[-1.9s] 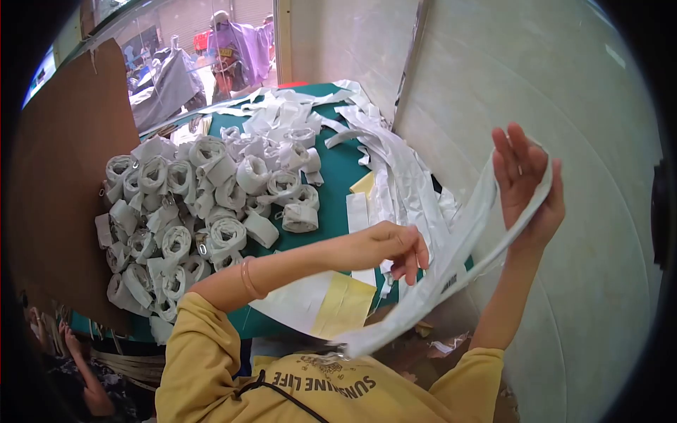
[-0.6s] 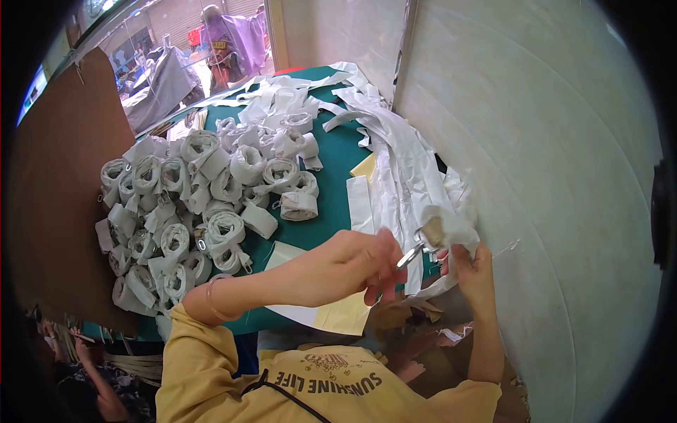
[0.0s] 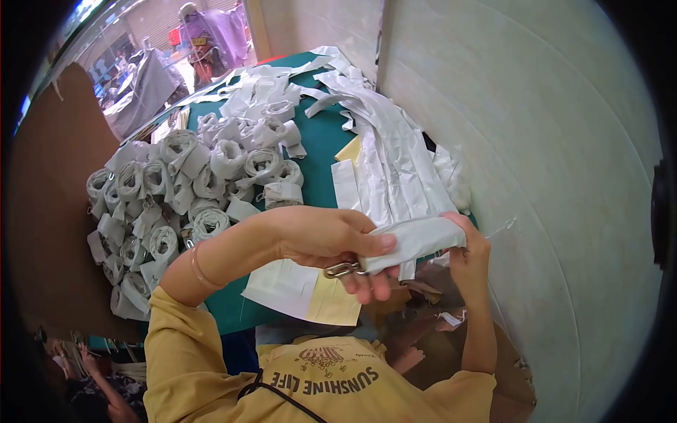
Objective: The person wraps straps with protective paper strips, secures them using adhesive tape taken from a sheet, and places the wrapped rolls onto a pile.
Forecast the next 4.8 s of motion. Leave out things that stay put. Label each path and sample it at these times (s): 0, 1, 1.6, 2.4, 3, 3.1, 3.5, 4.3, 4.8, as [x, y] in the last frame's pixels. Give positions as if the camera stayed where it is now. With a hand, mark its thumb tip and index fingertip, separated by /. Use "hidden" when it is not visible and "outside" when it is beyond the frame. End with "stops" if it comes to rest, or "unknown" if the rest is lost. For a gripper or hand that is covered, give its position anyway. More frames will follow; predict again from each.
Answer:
white paper-covered strap with metal clasp: [415, 239] [426, 246] [473, 251] [416, 338] [474, 209] [489, 205] [476, 227] [479, 223] [439, 270]
left hand: [396, 239]/[388, 278] [402, 262]/[389, 294] [503, 194]/[494, 201] [408, 349]/[380, 371] [480, 161]/[496, 187] [485, 177]/[493, 187] [471, 223]/[467, 210] [480, 195]/[493, 215] [421, 303]/[432, 267]
right hand: [448, 242]/[444, 217] [469, 230]/[466, 213] [436, 316]/[421, 310] [480, 335]/[495, 270] [430, 347]/[416, 346] [453, 352]/[431, 351] [496, 349]/[461, 359] [461, 322]/[473, 290] [473, 257]/[467, 256]

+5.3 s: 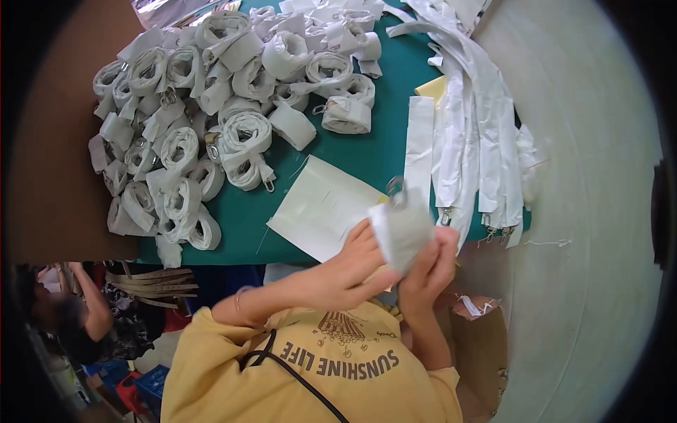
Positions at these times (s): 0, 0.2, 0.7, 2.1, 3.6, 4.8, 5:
white paper-covered strap with metal clasp: [402, 231] [342, 222] [332, 163] [373, 134] [332, 120] [316, 116] [307, 117]
yellow and white adhesive tape sheet: [330, 209] [330, 209] [368, 218] [411, 163] stops
small white tape strip: hidden hidden hidden [384, 148] [397, 129] [372, 110] [359, 103]
left hand: [395, 278]/[405, 245] [339, 242]/[361, 242] [338, 177]/[341, 172] [369, 151]/[375, 146] [342, 168]/[343, 149] [321, 151]/[314, 131] [320, 152]/[314, 134]
right hand: [429, 240]/[422, 235] [362, 239]/[365, 234] [418, 236]/[422, 225] [387, 147]/[396, 149] [362, 133]/[382, 126] [356, 144]/[401, 122] [331, 167]/[333, 143]

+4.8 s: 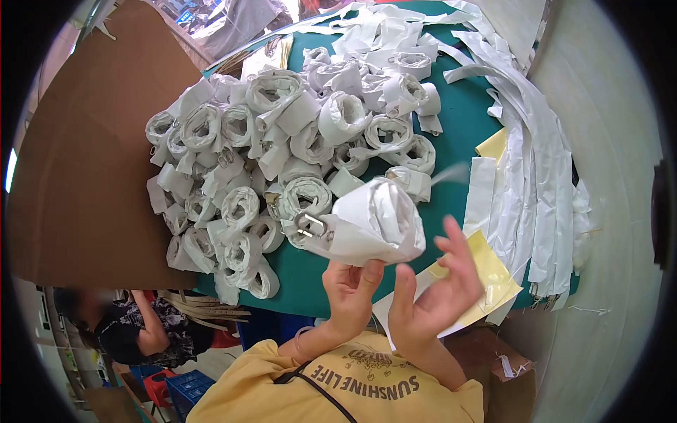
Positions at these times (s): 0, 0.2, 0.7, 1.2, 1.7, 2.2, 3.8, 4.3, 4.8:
white paper-covered strap with metal clasp: [372, 222] [364, 219] [369, 230] [389, 236] [426, 239] [410, 230] [409, 131] [357, 75] [357, 75]
yellow and white adhesive tape sheet: [450, 291] [450, 291] [450, 291] [450, 291] [450, 291] [450, 291] [450, 291] [428, 270] [395, 241]
small white tape strip: [428, 217] [416, 205] [406, 205] [418, 245] [428, 286] [408, 267] hidden hidden hidden
left hand: [375, 262]/[370, 236] [375, 258]/[370, 236] [384, 272]/[374, 247] [398, 273]/[388, 255] [427, 234]/[414, 226] [411, 203]/[417, 219] [414, 155]/[408, 113] [427, 151]/[436, 121] [413, 270]/[440, 246]
right hand: [406, 269]/[451, 255] [382, 283]/[385, 271] [404, 264]/[416, 240] [399, 267]/[420, 217] [427, 241]/[424, 197] [438, 258]/[429, 249] [500, 213]/[512, 177] [469, 293]/[449, 303] [519, 296]/[522, 303]

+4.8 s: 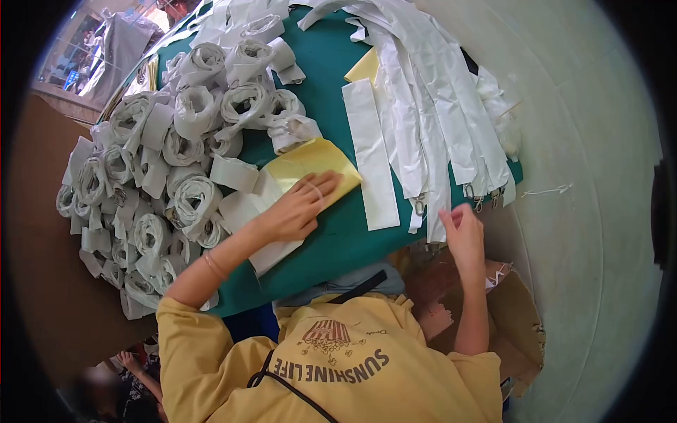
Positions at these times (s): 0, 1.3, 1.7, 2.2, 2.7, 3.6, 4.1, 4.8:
white paper-covered strap with metal clasp: [402, 137] [376, 92] [303, 97] outside [534, 203] [382, 328] [379, 320] [465, 329]
left hand: [317, 222]/[333, 186] [374, 109]/[391, 59] [139, 57]/[242, 71] unknown
right hand: [449, 204]/[457, 209] [399, 104]/[380, 60] [311, 61]/[337, 67] unknown

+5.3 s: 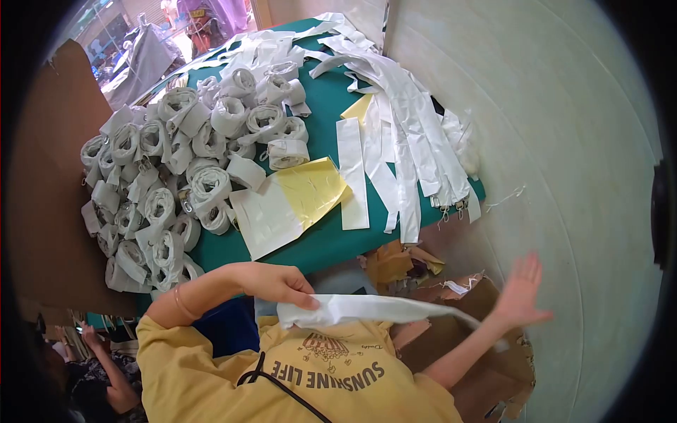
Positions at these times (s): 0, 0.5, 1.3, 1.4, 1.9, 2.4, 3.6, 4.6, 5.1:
white paper-covered strap with metal clasp: [354, 309] [317, 126] [347, 231] [353, 224] [347, 182] [320, 215] [244, 199] [239, 196] [243, 190]
small white tape strip: hidden hidden hidden hidden hidden hidden hidden [287, 206] [423, 110]
left hand: [318, 305]/[309, 315] [258, 84]/[311, 89] [333, 215]/[348, 243] [317, 192]/[345, 237] [345, 211]/[326, 185] [313, 248]/[304, 235] [257, 204]/[248, 201] [251, 198]/[242, 197] [260, 193]/[240, 192]
right hand: [543, 316]/[530, 267] [357, 272]/[348, 260] [386, 219]/[380, 163] [377, 228]/[381, 183] [390, 225]/[369, 204] [332, 202]/[337, 193] [286, 225]/[292, 213] [291, 215]/[295, 198] [418, 119]/[413, 109]

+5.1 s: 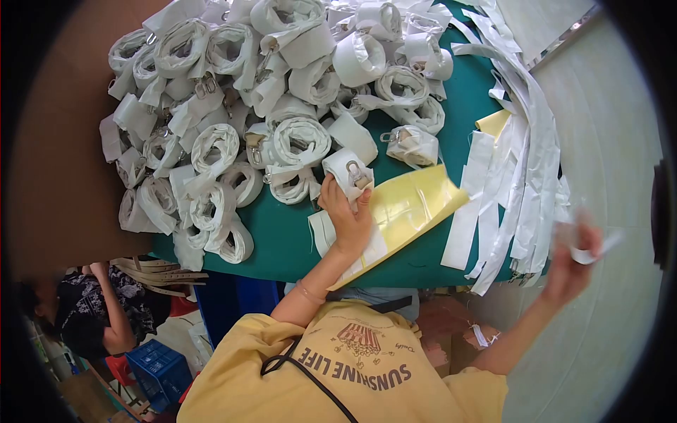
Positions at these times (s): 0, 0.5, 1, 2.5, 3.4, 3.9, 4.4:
white paper-covered strap with metal clasp: [348, 174] [401, 172] [395, 167] [380, 153] [412, 187] [407, 191] [414, 198]
small white tape strip: [592, 252] [420, 197] [422, 197] [424, 186] [472, 207] [439, 214] [467, 185]
left hand: [370, 190]/[342, 172] [402, 188]/[398, 172] [390, 180]/[394, 171] [375, 170]/[380, 157] [400, 219]/[400, 194] [403, 233]/[394, 208] [407, 244]/[403, 222]
right hand: [584, 256]/[586, 238] [421, 195]/[427, 196] [437, 196]/[444, 196] [536, 220]/[550, 201] [447, 224]/[489, 188] [430, 240]/[452, 225] [421, 253]/[437, 221]

